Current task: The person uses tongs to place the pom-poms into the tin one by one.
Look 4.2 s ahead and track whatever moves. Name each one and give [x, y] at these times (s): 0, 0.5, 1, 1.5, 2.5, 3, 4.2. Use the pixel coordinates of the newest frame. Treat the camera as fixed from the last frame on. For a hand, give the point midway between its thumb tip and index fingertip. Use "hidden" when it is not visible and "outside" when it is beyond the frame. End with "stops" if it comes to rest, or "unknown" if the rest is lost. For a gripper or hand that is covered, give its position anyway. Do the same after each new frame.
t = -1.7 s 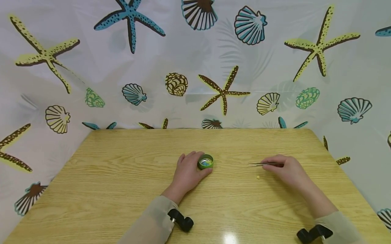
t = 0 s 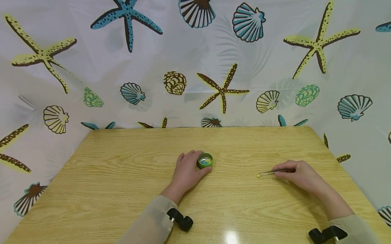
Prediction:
metal tweezers: [276, 171] [276, 171] [276, 171] [276, 170] [259, 155] [243, 151] [221, 155]
small yellow pom-pom: [258, 176] [258, 176] [259, 175] [259, 174] [242, 157] [227, 153] [205, 159]
right hand: [254, 167] [254, 167] [254, 167] [254, 166] [240, 152] [227, 149] [207, 151]

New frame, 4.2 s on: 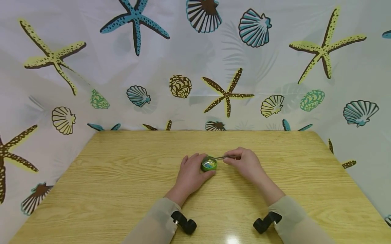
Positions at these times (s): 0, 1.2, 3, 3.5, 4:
metal tweezers: [225, 158] [233, 155] [262, 154] stops
right hand: [211, 154] [218, 152] [245, 151] [245, 152] [244, 154]

